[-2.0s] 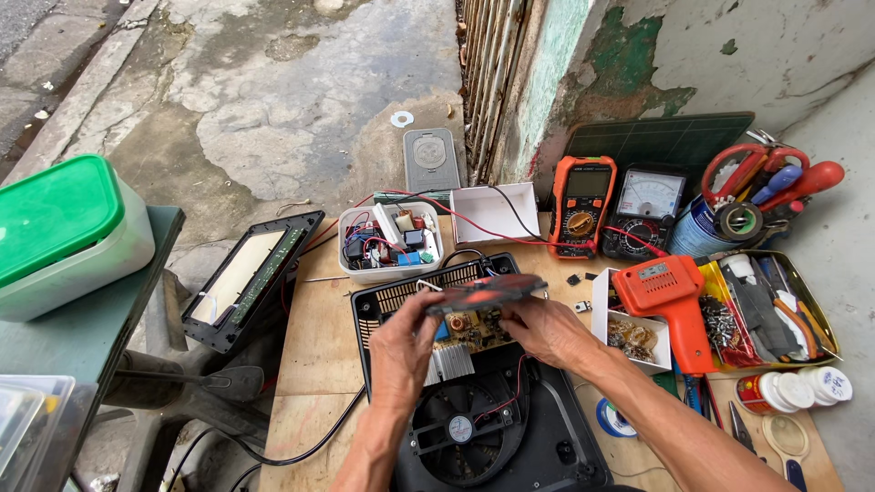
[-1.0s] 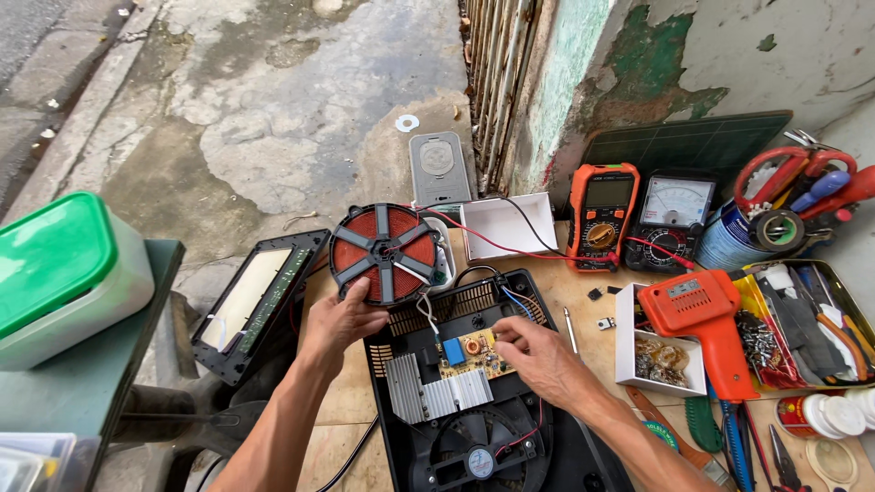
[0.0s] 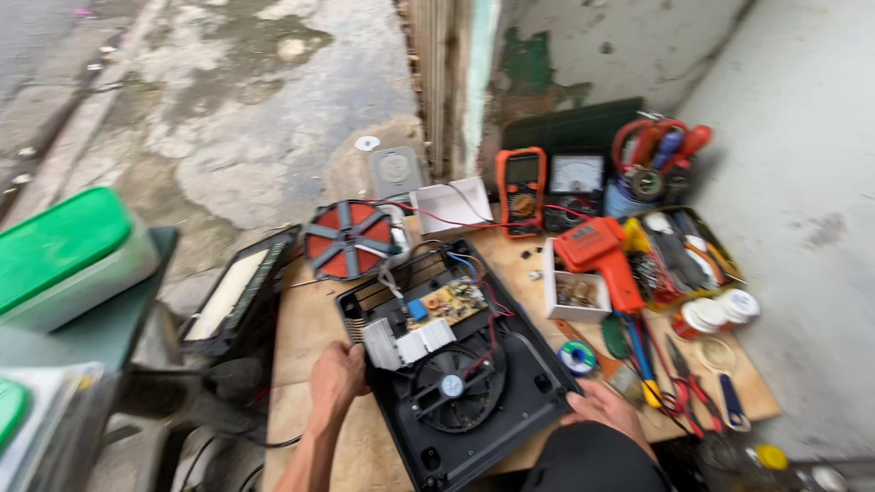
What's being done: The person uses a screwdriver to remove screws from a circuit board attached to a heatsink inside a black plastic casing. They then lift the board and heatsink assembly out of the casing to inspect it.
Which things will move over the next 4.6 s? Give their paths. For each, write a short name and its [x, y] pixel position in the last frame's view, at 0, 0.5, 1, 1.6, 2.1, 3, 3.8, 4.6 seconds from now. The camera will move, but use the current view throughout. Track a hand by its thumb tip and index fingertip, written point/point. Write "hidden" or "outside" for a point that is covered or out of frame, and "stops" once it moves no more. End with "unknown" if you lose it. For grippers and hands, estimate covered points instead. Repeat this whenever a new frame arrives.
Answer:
left hand: [356, 350]/[358, 363] [367, 368]/[367, 393] [383, 295]/[379, 314] [409, 338]/[411, 331] [417, 368]/[407, 327] [388, 377]/[370, 340] [409, 392]/[376, 341] [408, 398]/[375, 343]
right hand: [572, 393]/[570, 386] [593, 398]/[589, 384] [675, 443]/[663, 439] [601, 299]/[588, 285] [490, 275]/[497, 276] [477, 285]/[481, 288] [474, 287]/[482, 295] [483, 277]/[498, 294]

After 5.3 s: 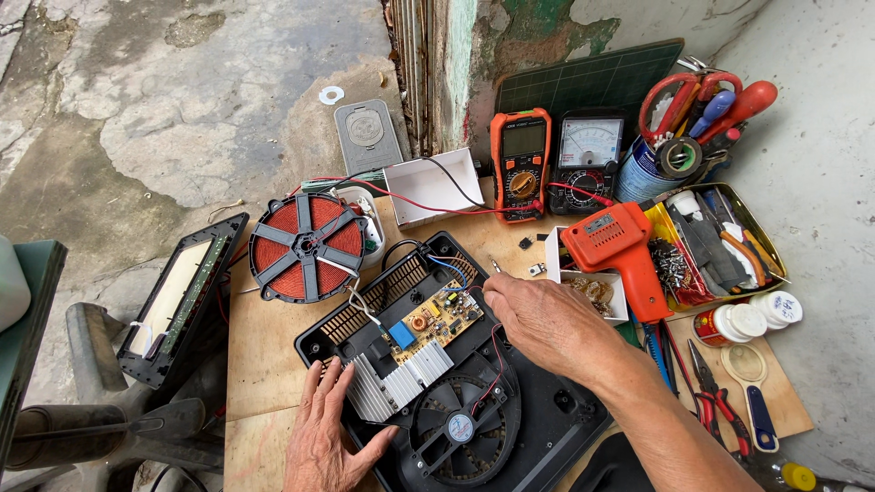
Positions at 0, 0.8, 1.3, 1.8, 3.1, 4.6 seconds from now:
left hand: [392, 429]/[350, 365] [392, 430]/[351, 365] [392, 428]/[351, 365] [388, 421]/[374, 376] [456, 334]/[453, 329] [459, 339]/[454, 310]
right hand: [491, 297]/[502, 314] [494, 298]/[500, 308] [493, 299]/[491, 302] [483, 301]/[491, 307] [517, 282]/[523, 291] [531, 291]/[528, 289]

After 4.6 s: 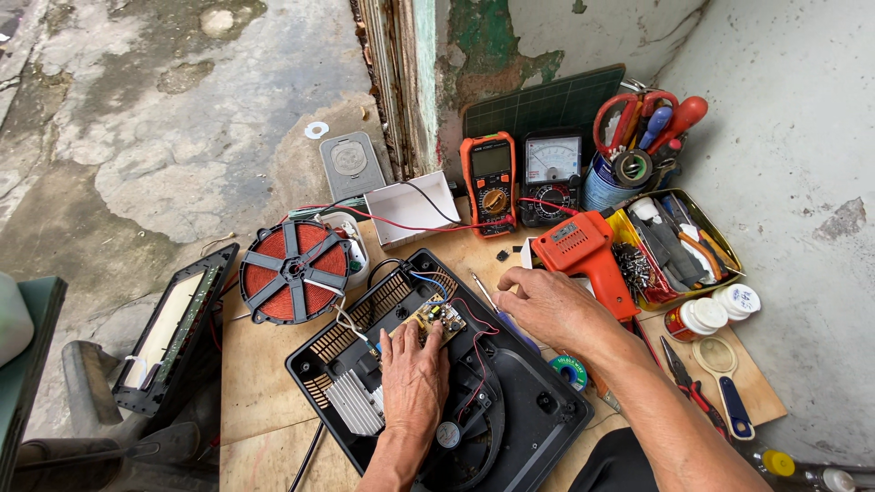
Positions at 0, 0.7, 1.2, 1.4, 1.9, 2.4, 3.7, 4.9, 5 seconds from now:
black plastic casing with circuit board and fan: [437, 384] [437, 384] [437, 384] [437, 384] [430, 390] [424, 403] stops
purple-handled screwdriver: [502, 313] [502, 313] [502, 313] [502, 313] [502, 313] [502, 313] [523, 283] [355, 329] [353, 329]
left hand: [443, 350]/[437, 323] [441, 353]/[437, 322] [400, 356]/[374, 330] [395, 367]/[374, 338] [367, 396]/[353, 363] [353, 411]/[322, 380] [353, 411]/[327, 382] [349, 390]/[315, 371] [348, 391]/[315, 371]
right hand: [500, 296]/[500, 296] [498, 297]/[501, 296] [621, 266]/[622, 309] [698, 328]/[694, 293] [588, 426]/[580, 387] [570, 404]/[537, 377] [517, 282]/[524, 262] [338, 339]/[333, 309] [336, 341]/[331, 315]

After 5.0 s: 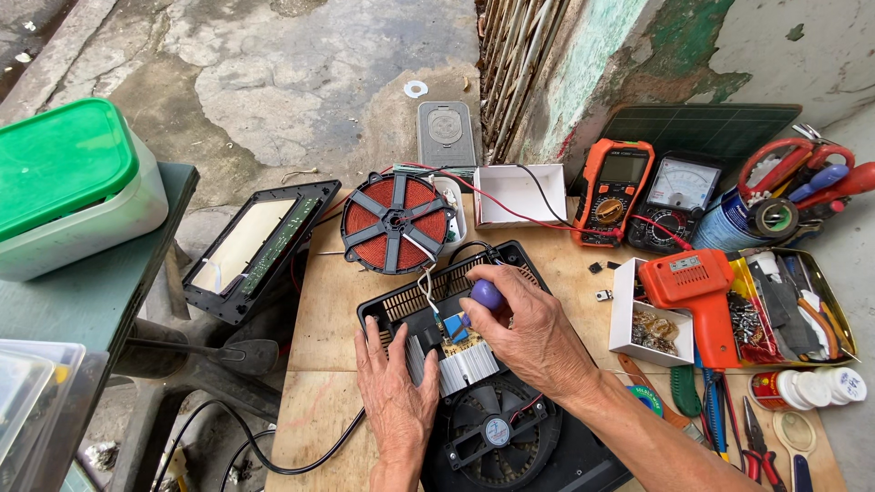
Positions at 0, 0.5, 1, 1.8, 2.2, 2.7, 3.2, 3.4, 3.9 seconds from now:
purple-handled screwdriver: [483, 299] [476, 304] [477, 303] [466, 315] [471, 319] [467, 334] [464, 332] [449, 334] hidden
left hand: [431, 355]/[403, 326] [431, 356]/[404, 327] [431, 356]/[404, 328] [431, 356]/[404, 328] [430, 356]/[404, 328] [432, 357]/[405, 329] [431, 357]/[406, 329] [431, 357]/[406, 329] [469, 338]/[462, 338]
right hand: [467, 306]/[469, 279] [461, 313]/[463, 284] [462, 311]/[464, 283] [441, 322]/[478, 303] [457, 313]/[488, 309] [469, 341]/[477, 326] [468, 337]/[470, 329] [438, 316]/[464, 304] [444, 316]/[458, 321]

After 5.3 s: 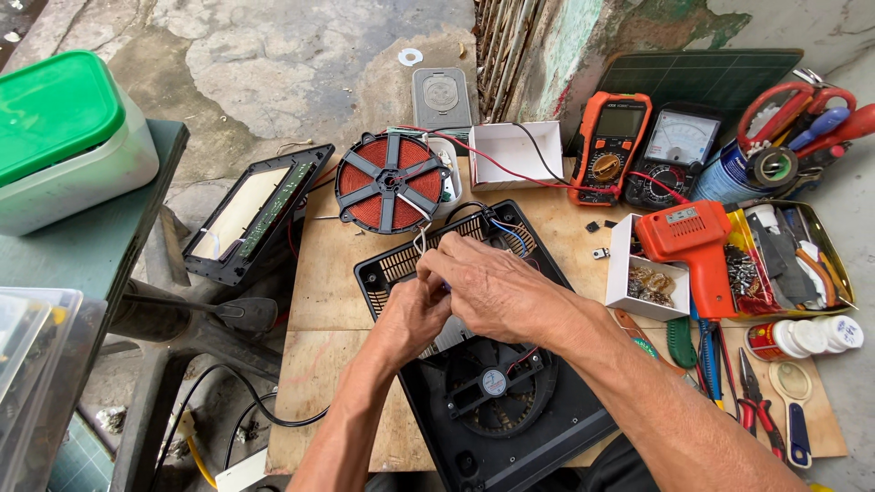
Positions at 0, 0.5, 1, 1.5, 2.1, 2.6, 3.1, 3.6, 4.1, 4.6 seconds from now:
purple-handled screwdriver: [443, 288] [445, 279] [447, 270] [450, 261] [443, 259] [452, 258] [463, 256] [477, 252] [471, 253] [499, 227]
left hand: [460, 298]/[450, 300] [452, 296]/[450, 304] [447, 296]/[442, 304] [446, 291]/[437, 297] [446, 291]/[434, 298] [446, 293]/[435, 299] [442, 301]/[440, 274] [449, 310]/[453, 291] [446, 303]/[448, 294] [434, 307]/[428, 296]
right hand: [452, 293]/[433, 283] [439, 269]/[438, 261] [436, 268]/[439, 255] [435, 266]/[443, 250] [435, 264]/[435, 249] [435, 270]/[446, 259] [454, 250]/[455, 246] [467, 239]/[465, 239] [455, 237]/[451, 230] [486, 207]/[495, 201]

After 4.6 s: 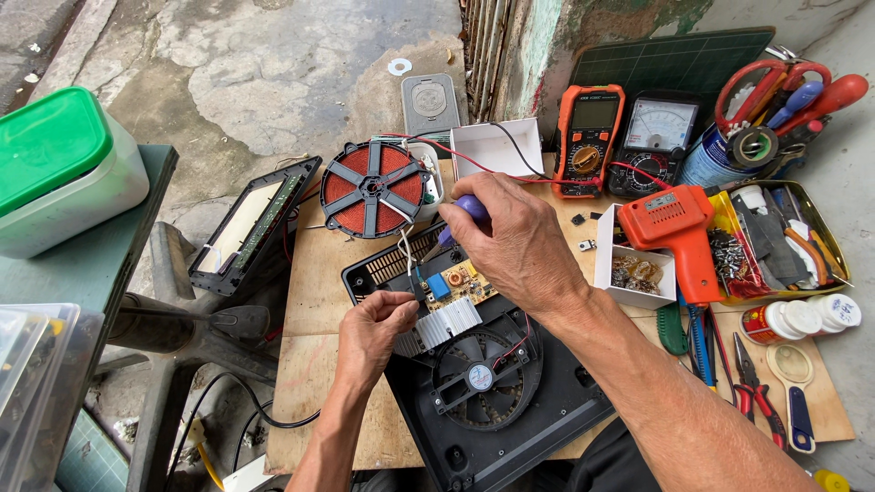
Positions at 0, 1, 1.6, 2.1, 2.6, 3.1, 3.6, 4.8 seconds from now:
purple-handled screwdriver: [457, 223] [429, 240] [417, 243] [405, 249] [409, 251] [411, 259] hidden hidden
left hand: [419, 306]/[413, 296] [409, 304]/[408, 296] [406, 300]/[407, 298] [407, 300]/[406, 299] [405, 299]/[405, 299] [406, 299]/[406, 300] [406, 304]/[408, 296] [338, 300]/[338, 299]
right hand: [442, 204]/[451, 198] [415, 232]/[422, 227] [408, 241]/[412, 233] [385, 242]/[421, 240] [398, 245]/[419, 241] [406, 267]/[406, 258] [395, 252]/[397, 247] [401, 238]/[405, 239]

